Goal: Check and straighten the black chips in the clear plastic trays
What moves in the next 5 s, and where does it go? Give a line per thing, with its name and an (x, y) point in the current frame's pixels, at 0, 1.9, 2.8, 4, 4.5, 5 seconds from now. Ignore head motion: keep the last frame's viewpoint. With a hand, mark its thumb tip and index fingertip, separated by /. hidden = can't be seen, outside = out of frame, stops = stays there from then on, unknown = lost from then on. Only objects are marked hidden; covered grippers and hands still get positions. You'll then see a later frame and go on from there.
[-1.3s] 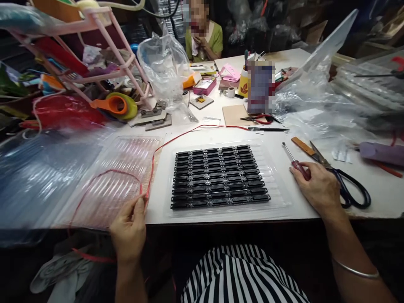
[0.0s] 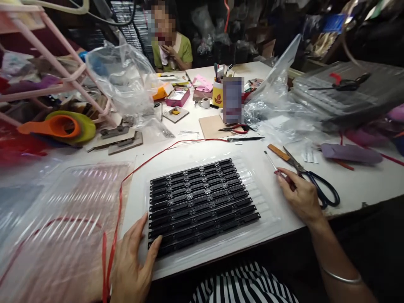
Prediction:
red-handled screwdriver: (281, 173) (271, 170) (279, 167) (272, 169) stops
right hand: (278, 179)/(277, 170) (268, 171)/(264, 168) (272, 173)/(272, 164) (274, 174)/(274, 166) (285, 170)/(286, 162) (275, 177)/(253, 157)

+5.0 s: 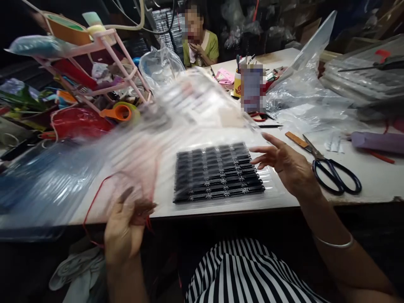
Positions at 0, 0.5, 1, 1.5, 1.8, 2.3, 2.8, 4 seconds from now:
clear tray of black chips: (217, 173) (217, 173) (217, 173) (211, 174) (221, 204) (210, 165) (204, 175) (202, 176)
empty clear ribbed plastic tray: hidden (223, 172) (217, 176) (209, 177) (219, 207) (208, 168) (206, 180) (200, 182)
right hand: (278, 150)/(262, 137) (268, 162)/(267, 153) (246, 162)/(245, 144) (237, 167)/(233, 156) (289, 200)/(261, 184) unknown

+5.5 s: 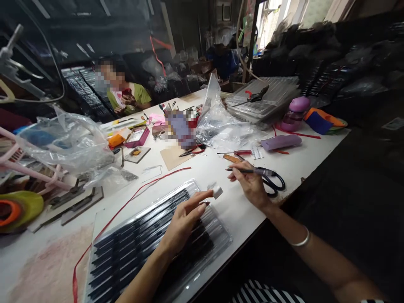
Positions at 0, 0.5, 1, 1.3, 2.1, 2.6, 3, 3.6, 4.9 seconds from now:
black pen: (249, 171) (243, 189) (246, 182) (245, 186) (227, 198) (249, 212) (257, 202) (250, 187) (244, 188)
small white paper label: (216, 190) (216, 192) (222, 192) (221, 188) (222, 200) (224, 204) (224, 201) (221, 198) (221, 198)
left hand: (207, 205)/(215, 193) (207, 210)/(215, 196) (214, 221)/(221, 195) (213, 222)/(222, 200) (222, 230)/(222, 206) (233, 230)/(225, 206) (247, 250)/(234, 211) (247, 247)/(239, 210) (255, 251)/(242, 209)
right hand: (233, 166)/(227, 163) (222, 190)/(221, 184) (227, 180)/(226, 180) (225, 184)/(227, 181) (226, 192)/(221, 193) (231, 207)/(230, 204) (237, 194)/(236, 193) (234, 186)/(230, 182) (223, 188)/(223, 186)

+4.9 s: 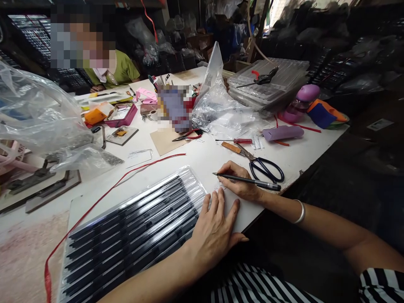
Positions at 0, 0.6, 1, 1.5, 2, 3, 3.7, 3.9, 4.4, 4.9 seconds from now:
right hand: (221, 178)/(220, 176) (219, 180)/(220, 178) (220, 186)/(223, 188) stops

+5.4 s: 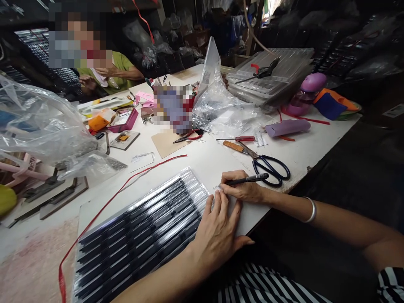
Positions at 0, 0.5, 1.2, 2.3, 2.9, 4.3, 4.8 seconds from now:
black pen: (245, 179) (245, 179) (243, 169) (246, 175) stops

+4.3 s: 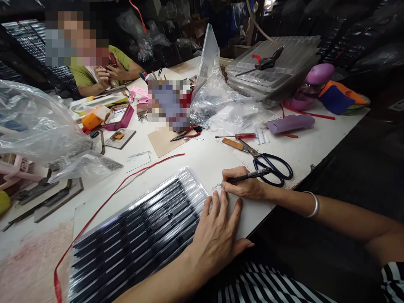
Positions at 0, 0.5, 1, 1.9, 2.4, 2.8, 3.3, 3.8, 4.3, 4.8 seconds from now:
black pen: (247, 176) (246, 175) (248, 174) (248, 173) (249, 174) (250, 174) (250, 167) (248, 164) (248, 169) (247, 171)
right hand: (227, 184)/(232, 187) (226, 181)/(232, 184) (227, 182)/(232, 185) (226, 180)/(232, 183) (227, 180)/(233, 184) (228, 182)/(234, 184) (227, 178)/(232, 182) (224, 169)/(228, 175) (227, 179)/(231, 181) (227, 179)/(231, 181)

